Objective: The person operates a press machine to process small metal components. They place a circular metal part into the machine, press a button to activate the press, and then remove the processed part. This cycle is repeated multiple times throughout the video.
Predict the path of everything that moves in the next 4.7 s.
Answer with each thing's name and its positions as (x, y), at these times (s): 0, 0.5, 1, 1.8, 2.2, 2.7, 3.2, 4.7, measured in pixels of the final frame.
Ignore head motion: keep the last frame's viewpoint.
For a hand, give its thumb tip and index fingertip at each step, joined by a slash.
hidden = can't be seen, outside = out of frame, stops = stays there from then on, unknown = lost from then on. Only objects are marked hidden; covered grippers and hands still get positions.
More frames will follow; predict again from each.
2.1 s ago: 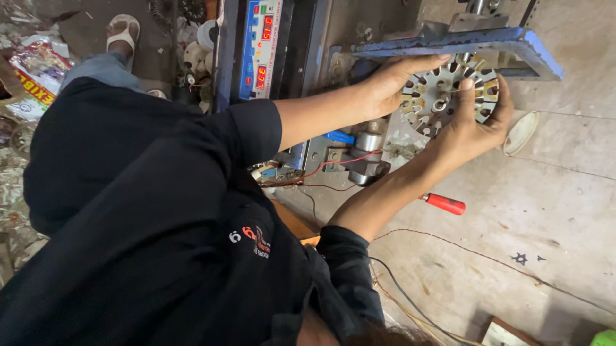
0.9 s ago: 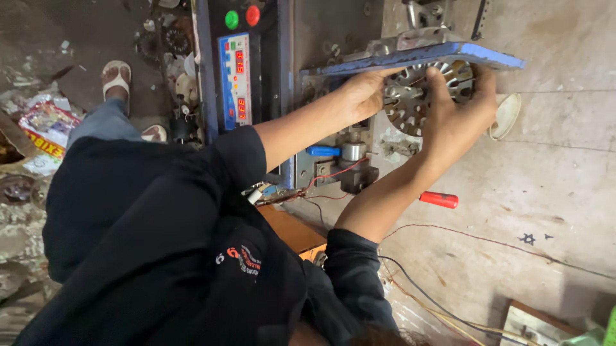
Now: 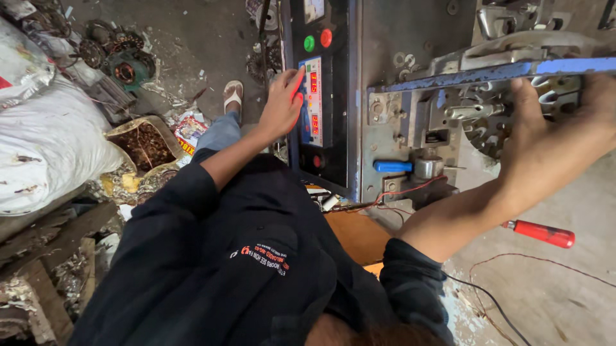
round slotted metal stator: (510, 117) (528, 111) (519, 115) (518, 119) (516, 98) (511, 93) (508, 105) (502, 115)
left hand: (297, 96)/(300, 68) (332, 90)/(340, 86) (478, 83)/(494, 82) (467, 95)/(479, 85) (465, 91)/(478, 86) (463, 87)/(476, 81) (454, 79)/(477, 67) (467, 100)/(474, 100)
right hand: (514, 103)/(559, 79) (524, 78)/(574, 68) (529, 82)/(582, 70) (560, 68)/(613, 36) (545, 51)/(604, 23) (542, 58)/(600, 31) (542, 74)/(593, 46) (514, 95)/(562, 83)

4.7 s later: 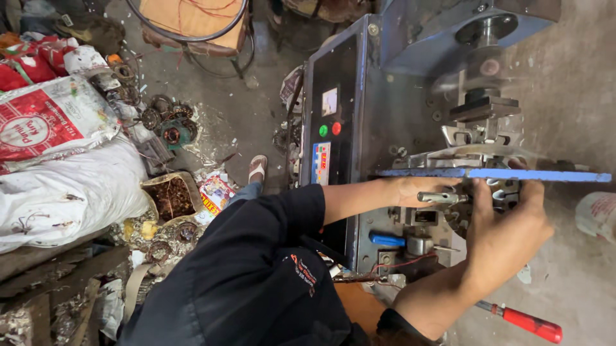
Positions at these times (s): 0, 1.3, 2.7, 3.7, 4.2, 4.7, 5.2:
left hand: (456, 183)/(466, 184) (462, 176)/(469, 175) (463, 173)/(471, 170) (454, 171)/(466, 165) (464, 180)/(473, 174) (471, 180)/(480, 176) (470, 181)/(479, 174)
right hand: (477, 184)/(512, 179) (487, 173)/(527, 161) (499, 171)/(537, 156) (502, 175)/(543, 164) (498, 175)/(535, 161) (496, 176)/(528, 158) (496, 176)/(528, 158)

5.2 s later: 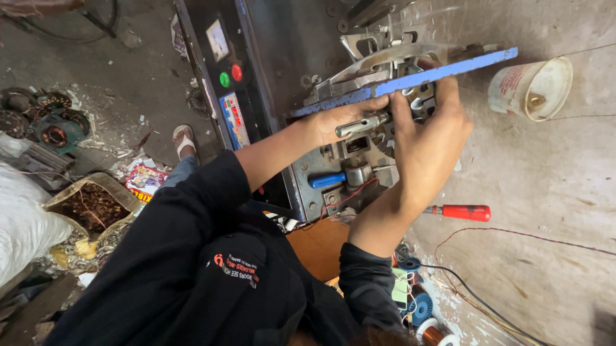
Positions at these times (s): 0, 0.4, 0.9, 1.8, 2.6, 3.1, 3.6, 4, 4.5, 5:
left hand: (381, 103)/(389, 93) (374, 97)/(384, 89) (382, 102)/(389, 93) (379, 102)/(391, 91) (377, 100)/(389, 88) (384, 97)/(394, 91) (321, 159)/(344, 151) (263, 41)/(272, 38) outside outside
right hand: (400, 93)/(426, 63) (398, 93)/(426, 63) (401, 92)/(429, 61) (400, 89)/(428, 58) (397, 91)/(429, 60) (401, 91)/(430, 62) (403, 92)/(432, 59) (401, 93)/(433, 61) (395, 100)/(429, 76) (400, 104)/(434, 81)

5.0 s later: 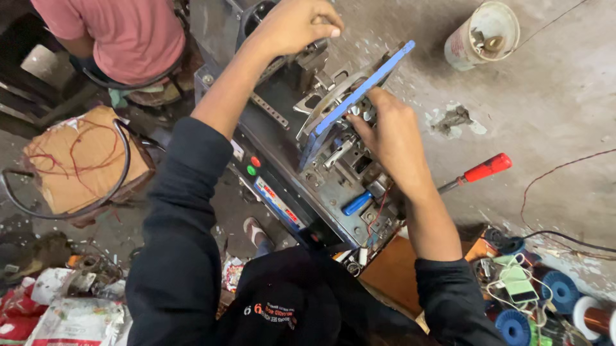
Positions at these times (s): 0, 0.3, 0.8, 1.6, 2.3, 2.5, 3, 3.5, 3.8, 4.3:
round slotted metal stator: (358, 127) (358, 122) (353, 122) (341, 133) (364, 139) (366, 142) (365, 137) (374, 142) stops
perforated metal winding arm: (256, 94) (252, 71) (252, 71) (252, 71) (252, 71) (252, 71) (252, 71) hidden hidden hidden
left hand: (336, 32)/(338, 23) (236, 46)/(234, 25) (263, 88)/(227, 63) (348, 167)/(320, 132) (359, 154)/(348, 128) (362, 156)/(354, 133) (362, 151)/(354, 128) (342, 135)/(353, 122) (347, 134)/(357, 123) (351, 126)/(361, 111)
right hand: (351, 119)/(364, 92) (353, 114)/(366, 90) (348, 114)/(362, 89) (337, 125)/(345, 104) (365, 136)/(383, 116) (371, 141)/(392, 124) (364, 134)/(362, 124) (374, 135)/(374, 122) (367, 138)/(369, 127) (362, 131)/(362, 118)

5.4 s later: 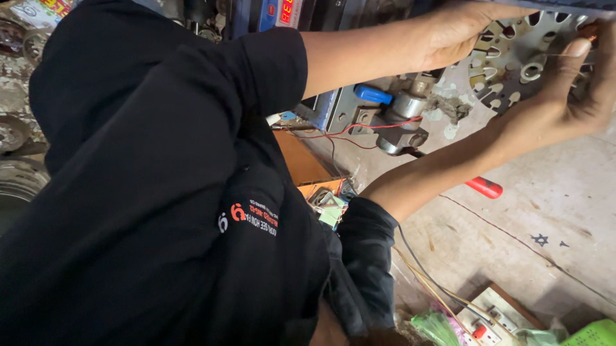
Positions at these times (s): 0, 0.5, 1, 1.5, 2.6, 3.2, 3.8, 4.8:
round slotted metal stator: (529, 62) (529, 63) (538, 78) (557, 77) (555, 76) (566, 71) (576, 67) (562, 65)
left hand: (526, 17)/(527, 9) (516, 15)/(525, 20) (475, 47)/(471, 62) outside (539, 23)/(548, 16) (549, 35)/(550, 33) (564, 30)/(562, 24) (525, 23)/(527, 21)
right hand: (582, 41)/outside (577, 34)/(613, 22) (569, 46)/(603, 46) (572, 63)/(610, 47) (610, 42)/outside outside outside outside

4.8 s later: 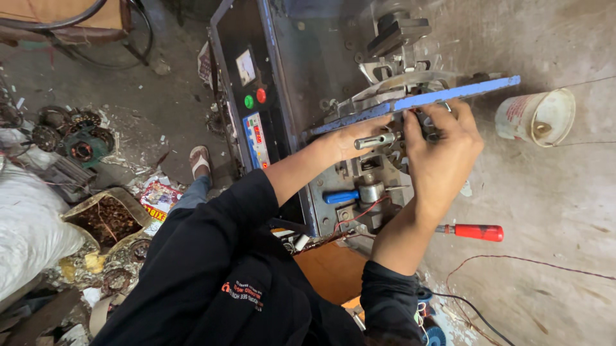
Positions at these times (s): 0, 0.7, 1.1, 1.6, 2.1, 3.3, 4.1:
round slotted metal stator: (412, 133) (411, 131) (411, 131) (411, 130) (410, 130) (398, 126) (409, 129)
right hand: (409, 114)/(424, 100) (410, 114)/(426, 97) (410, 113)/(425, 96) (411, 113)/(425, 97) (409, 114)/(425, 97) (407, 110)/(420, 93) (406, 109)/(413, 82)

